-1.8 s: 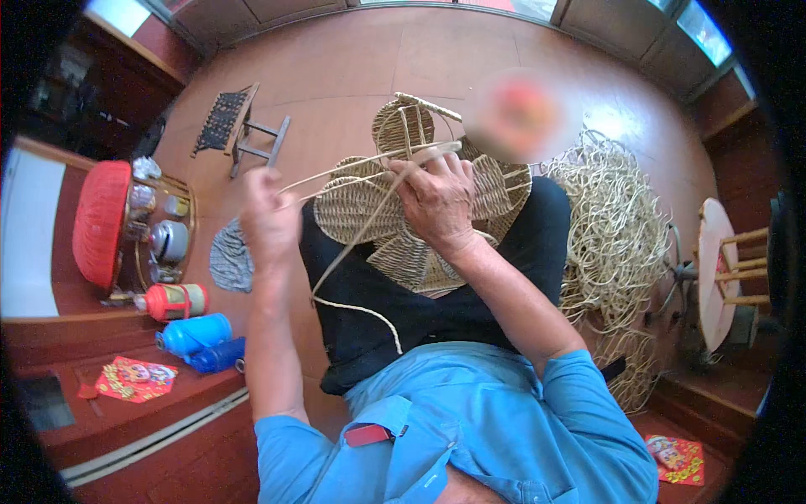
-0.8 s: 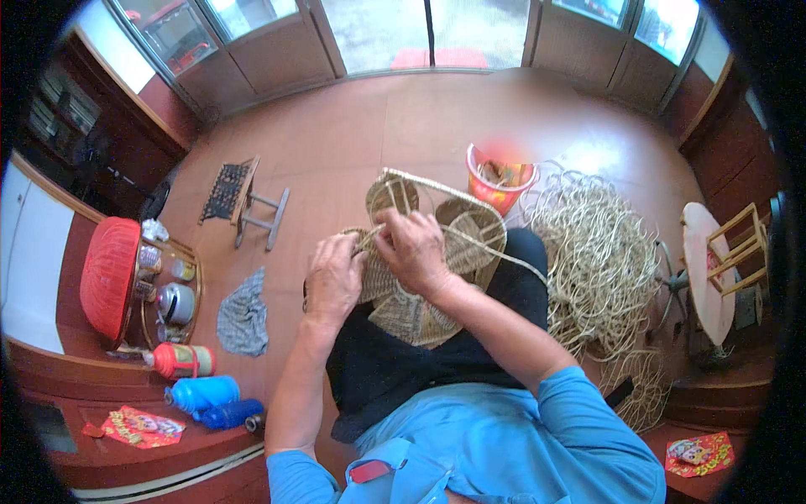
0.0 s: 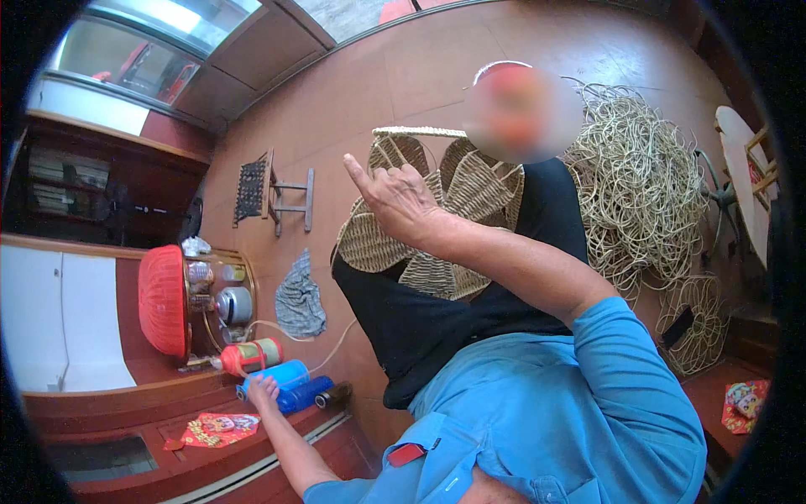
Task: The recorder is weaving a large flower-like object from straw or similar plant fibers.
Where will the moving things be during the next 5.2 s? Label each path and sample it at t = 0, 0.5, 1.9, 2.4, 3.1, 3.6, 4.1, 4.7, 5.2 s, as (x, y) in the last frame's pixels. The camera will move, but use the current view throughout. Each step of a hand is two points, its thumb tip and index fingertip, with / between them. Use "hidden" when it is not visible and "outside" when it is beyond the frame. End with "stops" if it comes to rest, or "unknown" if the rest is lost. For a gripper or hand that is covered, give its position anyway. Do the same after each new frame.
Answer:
long straw weaving strand: (321, 363) (363, 200) (297, 268) (280, 278) (344, 330) (401, 192) (405, 117) (400, 156) (459, 142)
left hand: (250, 374)/(259, 374) (382, 218)/(372, 206) (293, 299)/(287, 305) (233, 339)/(230, 338) (319, 293)/(317, 287) (382, 210)/(382, 199) (405, 187)/(403, 179) (411, 191)/(410, 184) (438, 175)/(435, 166)
right hand: (381, 197)/(351, 155) (378, 191)/(373, 154) (436, 198)/(436, 182) (379, 199)/(380, 188) (379, 191)/(364, 148) (411, 176)/(403, 166) (429, 116)/(421, 103) (424, 169)/(399, 118) (495, 127)/(482, 102)

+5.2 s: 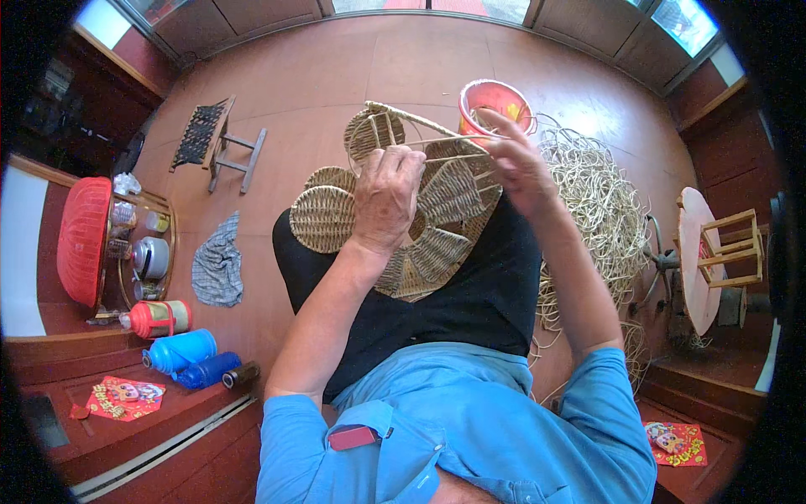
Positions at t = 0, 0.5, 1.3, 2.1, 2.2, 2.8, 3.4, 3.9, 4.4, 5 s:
long straw weaving strand: (451, 141) (567, 222) (515, 213) (372, 144) (369, 140) (393, 123) (378, 148) (253, 205) (225, 277) (251, 316)
left hand: (420, 167)/(421, 157) (430, 158)/(427, 154) (421, 152)/(416, 134) (351, 159)/(347, 144) (345, 155)/(344, 141) (375, 126)/(376, 122) (371, 156)/(359, 145) (170, 248)/(159, 240) (139, 403)/(145, 408) (217, 439)/(225, 449)
right hand: (490, 139)/(482, 113) (699, 301)/(696, 298) (645, 330)/(642, 334) (415, 186)/(407, 155) (406, 190)/(399, 157) (395, 194)/(390, 158) (394, 193)/(391, 165) (357, 176)/(365, 171) (354, 172)/(350, 139) (350, 176)/(337, 139)

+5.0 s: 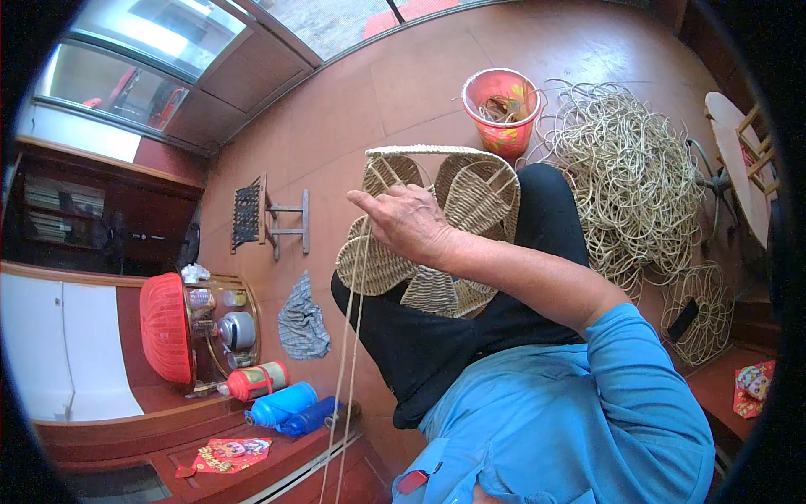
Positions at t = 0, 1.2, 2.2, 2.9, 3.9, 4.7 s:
long straw weaving strand: (346, 359) (353, 243) (391, 152) (385, 172) (515, 131) (624, 201)
left hand: (327, 475)/(334, 483) (367, 254)/(365, 248) (405, 189)/(401, 188) (410, 206)/(407, 197) (437, 187)/(439, 178) (438, 187)/(434, 184)
right hand: (380, 220)/(356, 192) (377, 214)/(361, 177) (430, 148)/(428, 117) (412, 194)/(398, 125) (580, 114)/(568, 91) (760, 257)/(760, 263)

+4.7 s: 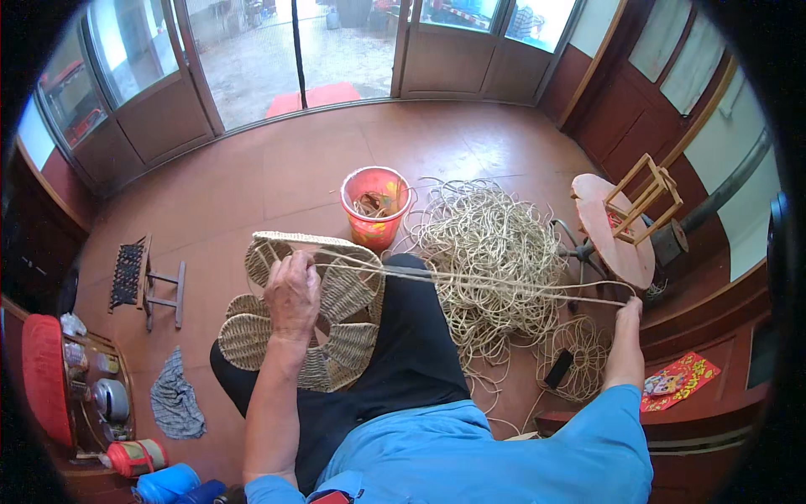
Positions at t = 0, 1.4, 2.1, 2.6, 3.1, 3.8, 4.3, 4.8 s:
long straw weaving strand: (485, 281) (292, 264) (208, 342) (259, 338) (283, 364) (328, 286) (324, 270) (258, 261)
left hand: (312, 268)/(309, 265) (288, 275)/(279, 271) (135, 423)/(129, 411) (179, 401)/(171, 392) (222, 465)/(216, 459) (329, 324)/(333, 316) (297, 249)/(289, 246) (236, 282)/(231, 276)
right hand: (632, 295)/(633, 299) (315, 279)/(309, 258) (302, 278)/(304, 270) (309, 266)/(314, 260) (321, 257)/(325, 252) (316, 261)/(317, 254) (314, 265)/(315, 257) (303, 286)/(291, 268)

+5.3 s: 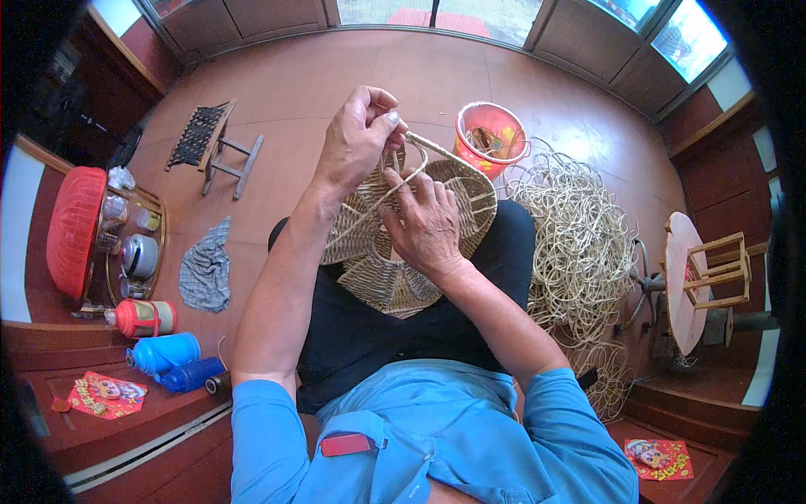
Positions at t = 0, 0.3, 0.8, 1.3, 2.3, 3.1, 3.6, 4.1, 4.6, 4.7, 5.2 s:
long straw weaving strand: (418, 146) (403, 137) (381, 144) (331, 171) (329, 250) (211, 244) (224, 324) (254, 346) (376, 182) (389, 179) (402, 130)
left hand: (394, 110)/(393, 105) (376, 152)/(362, 137) (363, 155)/(358, 154) (292, 185)/(286, 192) (276, 208)/(266, 180) (132, 311)/(130, 316) (185, 427)/(187, 433) (217, 327)/(215, 325) (357, 187)/(359, 175) (369, 184)/(373, 173) (387, 170)/(384, 165)
right hand: (385, 210)/(392, 170) (385, 208)/(389, 173) (389, 208)/(390, 178) (366, 192)/(373, 187) (350, 183)/(362, 173) (345, 181)/(355, 172) (342, 180)/(332, 141) (345, 182)/(345, 142) (403, 162)/(397, 155) (413, 159)/(408, 153) (433, 142)/(438, 126)

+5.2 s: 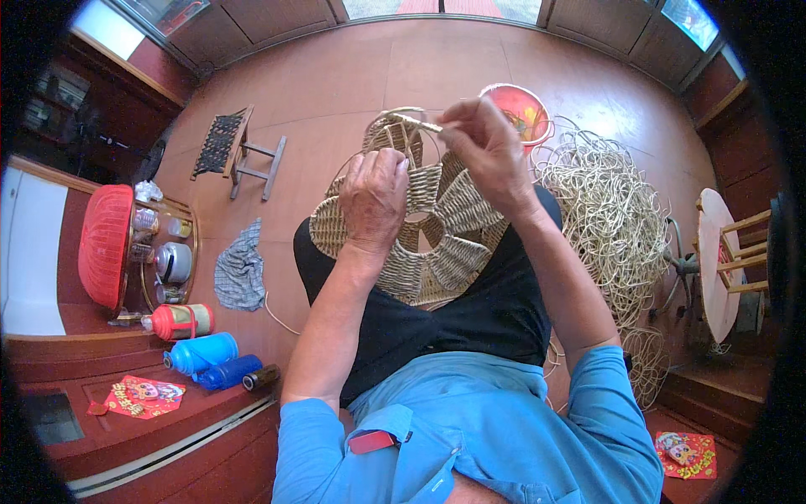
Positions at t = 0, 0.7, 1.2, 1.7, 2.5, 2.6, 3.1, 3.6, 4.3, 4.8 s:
long straw weaving strand: (413, 121) (403, 135) (548, 149) (571, 214) (547, 195) (547, 195) (397, 144) (405, 138) (406, 148) (314, 180)
left hand: (404, 162)/(400, 158) (403, 176)/(405, 164) (447, 163)/(445, 157) (442, 161)/(438, 157) (443, 150)/(430, 135) (437, 148)/(423, 138) (381, 165)/(374, 156) (392, 125)/(394, 120) (396, 151)/(382, 127) (272, 197)/(264, 186)
right hand: (446, 130)/(450, 114) (419, 151)/(428, 103) (645, 161)/(643, 148) (690, 276)/(690, 283) (638, 240)/(640, 234) (621, 224)/(634, 211) (441, 187)/(430, 158) (407, 209)/(407, 160) (411, 201)/(410, 161) (377, 178)/(384, 173)

